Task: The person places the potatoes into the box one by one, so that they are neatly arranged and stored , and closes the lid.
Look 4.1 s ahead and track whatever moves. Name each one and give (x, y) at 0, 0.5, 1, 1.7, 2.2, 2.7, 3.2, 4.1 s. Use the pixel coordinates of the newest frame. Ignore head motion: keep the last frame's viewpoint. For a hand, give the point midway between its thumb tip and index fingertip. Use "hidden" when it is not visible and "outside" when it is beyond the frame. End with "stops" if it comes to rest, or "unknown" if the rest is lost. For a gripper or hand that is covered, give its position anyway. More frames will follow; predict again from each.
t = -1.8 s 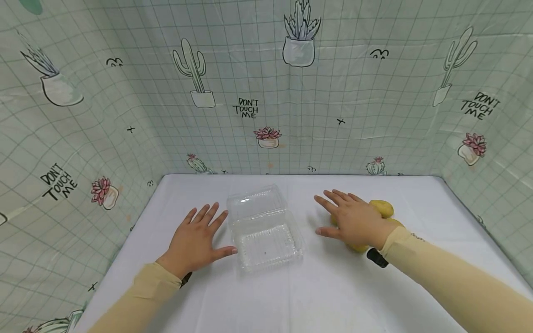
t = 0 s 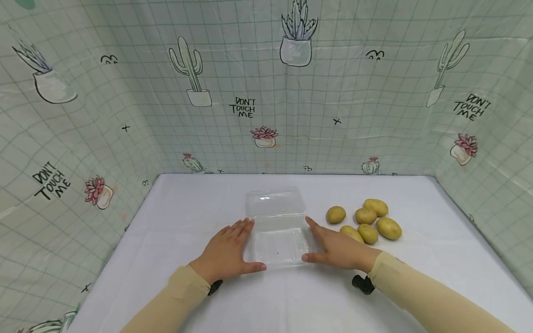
clear plastic clamshell box: (278, 228) (289, 230) (291, 231) stops
left hand: (261, 241) (271, 242) (273, 244) stops
right hand: (305, 235) (317, 237) (319, 238) (323, 239) (332, 239) (378, 224) (388, 226) (382, 227)

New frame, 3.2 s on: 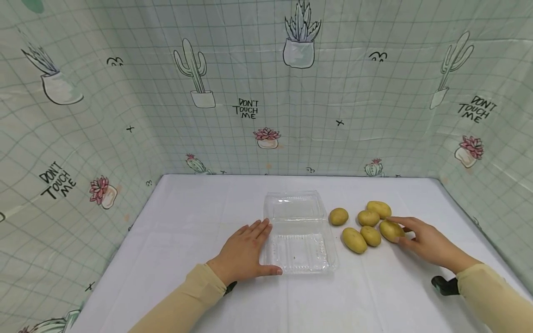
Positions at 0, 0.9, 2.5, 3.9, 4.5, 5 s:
plump yellow potato: (392, 231) (390, 232) (353, 222) (291, 246) (283, 243) (282, 242)
right hand: (392, 228) (385, 230) (349, 219) (290, 243) (283, 239) (283, 239)

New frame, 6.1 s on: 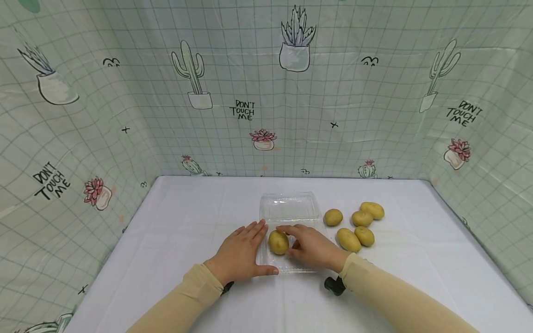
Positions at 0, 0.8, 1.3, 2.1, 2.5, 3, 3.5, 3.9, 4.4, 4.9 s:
small yellow potato: (365, 237) (365, 237) (365, 237) (365, 237) (364, 235) (364, 235) (364, 235) (365, 235) (368, 232) (366, 225)
right hand: (284, 239) (331, 227) (371, 229) (363, 234) (361, 233) (361, 233) (360, 233) (362, 233) (366, 231) (364, 224)

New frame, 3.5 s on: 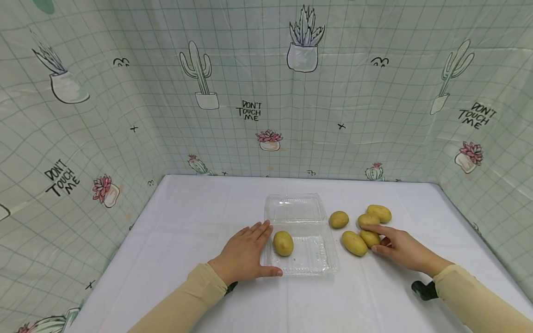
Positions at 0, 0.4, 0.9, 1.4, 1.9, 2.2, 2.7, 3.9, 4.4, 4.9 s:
small yellow potato: (371, 239) (371, 238) (375, 236) (373, 228) (352, 222) (336, 224) (315, 231) (300, 242) stops
right hand: (367, 237) (369, 236) (373, 234) (371, 227) (350, 223) (334, 224) (314, 231) (300, 240) stops

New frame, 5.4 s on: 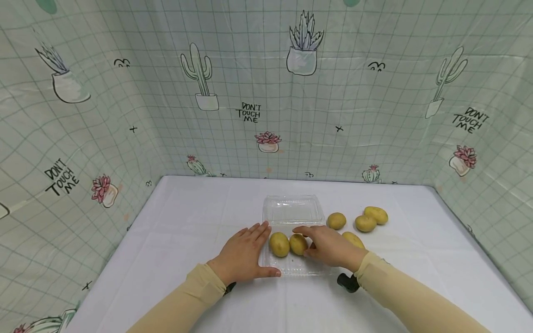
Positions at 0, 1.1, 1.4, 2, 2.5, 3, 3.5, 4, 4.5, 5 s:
right hand: (301, 240) (357, 230) (361, 235) (355, 239) (352, 241) (349, 242) (349, 242) (349, 242) (350, 242) (347, 235)

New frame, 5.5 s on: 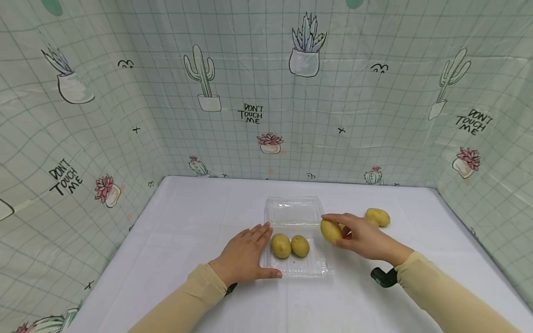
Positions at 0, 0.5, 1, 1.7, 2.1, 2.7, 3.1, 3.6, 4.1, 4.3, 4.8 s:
oblong yellow potato: (331, 231) (320, 235) (318, 243) stops
right hand: (329, 230) (318, 233) (315, 241) (315, 245) (317, 242) (331, 233) (356, 225) (368, 224) stops

